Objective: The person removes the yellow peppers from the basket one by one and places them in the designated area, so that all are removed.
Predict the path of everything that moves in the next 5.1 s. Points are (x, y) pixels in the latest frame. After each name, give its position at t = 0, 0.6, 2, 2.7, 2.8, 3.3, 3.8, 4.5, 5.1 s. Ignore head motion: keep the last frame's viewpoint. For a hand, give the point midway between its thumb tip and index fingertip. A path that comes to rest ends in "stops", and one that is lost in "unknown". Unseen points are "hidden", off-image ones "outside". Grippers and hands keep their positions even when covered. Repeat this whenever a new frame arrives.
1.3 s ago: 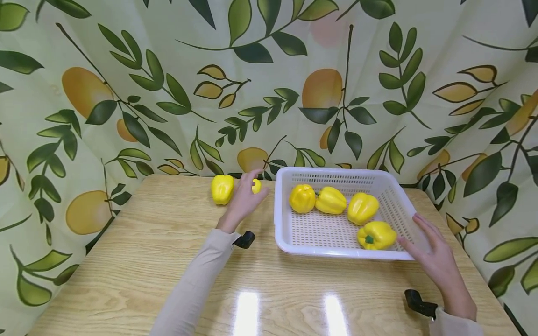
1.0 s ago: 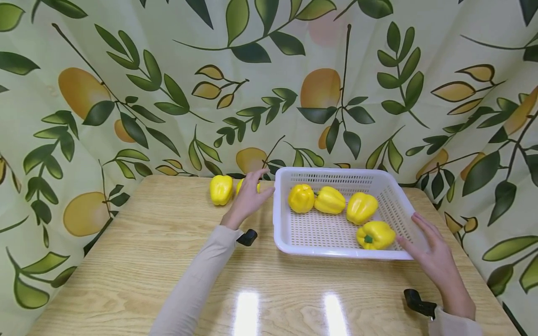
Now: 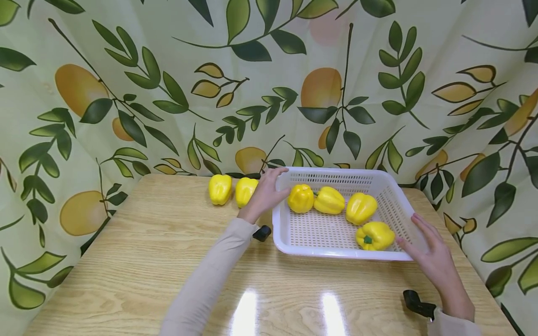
left hand: (292, 180) (304, 181) (310, 192) (310, 199) (311, 200) (312, 205) (310, 206) (315, 200) (310, 194)

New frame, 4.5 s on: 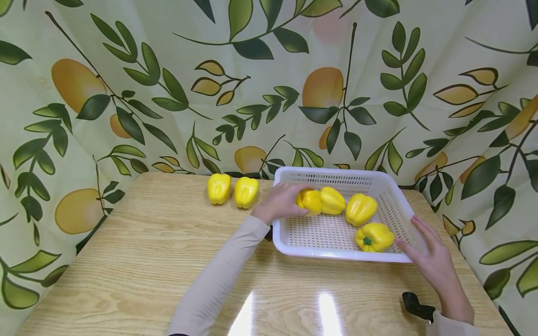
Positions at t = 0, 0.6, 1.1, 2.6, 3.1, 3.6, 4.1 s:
yellow bell pepper: (308, 202) (305, 194) (298, 191) (276, 184) (272, 185) (262, 183) (249, 179)
left hand: (315, 201) (310, 194) (300, 190) (278, 183) (274, 183) (265, 181) (252, 177)

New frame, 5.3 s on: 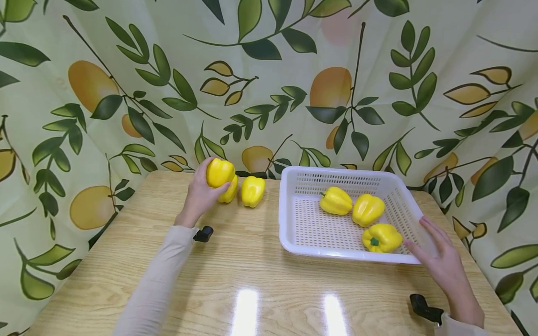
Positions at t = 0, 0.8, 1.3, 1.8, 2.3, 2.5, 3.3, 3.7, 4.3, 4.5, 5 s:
yellow bell pepper: (220, 174) (204, 172) (202, 174) (201, 178) (200, 181) (200, 183) stops
left hand: (223, 171) (204, 169) (203, 172) (202, 176) (201, 178) (201, 180) (203, 180) (202, 180) (199, 176) (200, 174) (209, 172)

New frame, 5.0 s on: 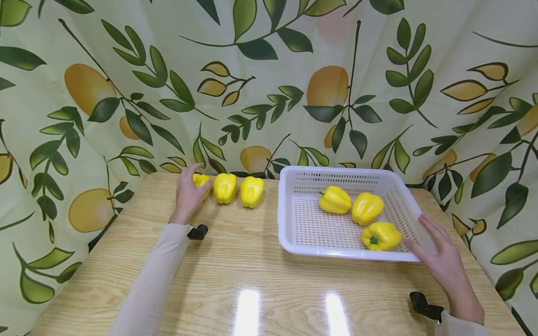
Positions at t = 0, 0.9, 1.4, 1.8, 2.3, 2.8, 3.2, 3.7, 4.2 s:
left hand: (207, 173) (227, 176) (244, 184) (256, 191) (272, 198) (296, 204) (316, 208) (341, 214) (357, 222)

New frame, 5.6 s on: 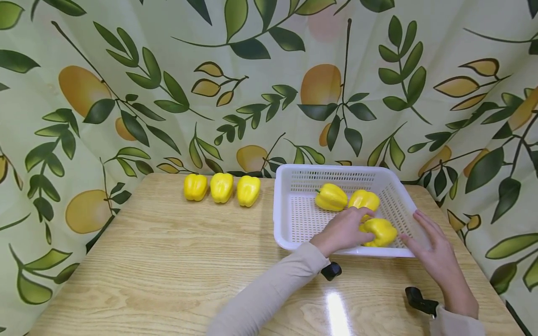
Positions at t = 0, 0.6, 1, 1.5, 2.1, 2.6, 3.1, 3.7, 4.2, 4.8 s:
yellow bell pepper: (377, 232) (377, 232) (379, 232) (376, 230) (374, 229) (375, 230) (374, 229) (368, 227) (365, 227) (366, 220)
left hand: (380, 227) (390, 233) (390, 237) (381, 233) (377, 230) (378, 230) (380, 231) (379, 232) (377, 232) (371, 223)

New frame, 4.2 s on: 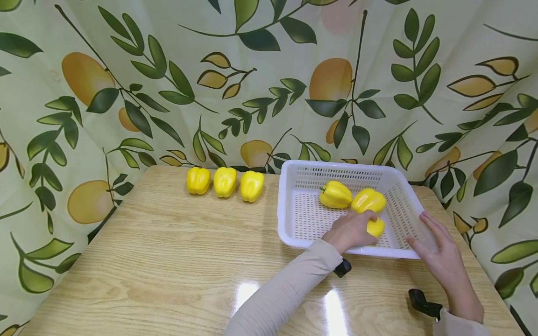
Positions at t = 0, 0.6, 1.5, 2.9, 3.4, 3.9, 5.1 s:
yellow bell pepper: (372, 227) (373, 220) (361, 214) (319, 206) (296, 193) (276, 186) (266, 189)
left hand: (383, 233) (377, 223) (362, 216) (320, 205) (294, 191) (278, 181) (272, 184)

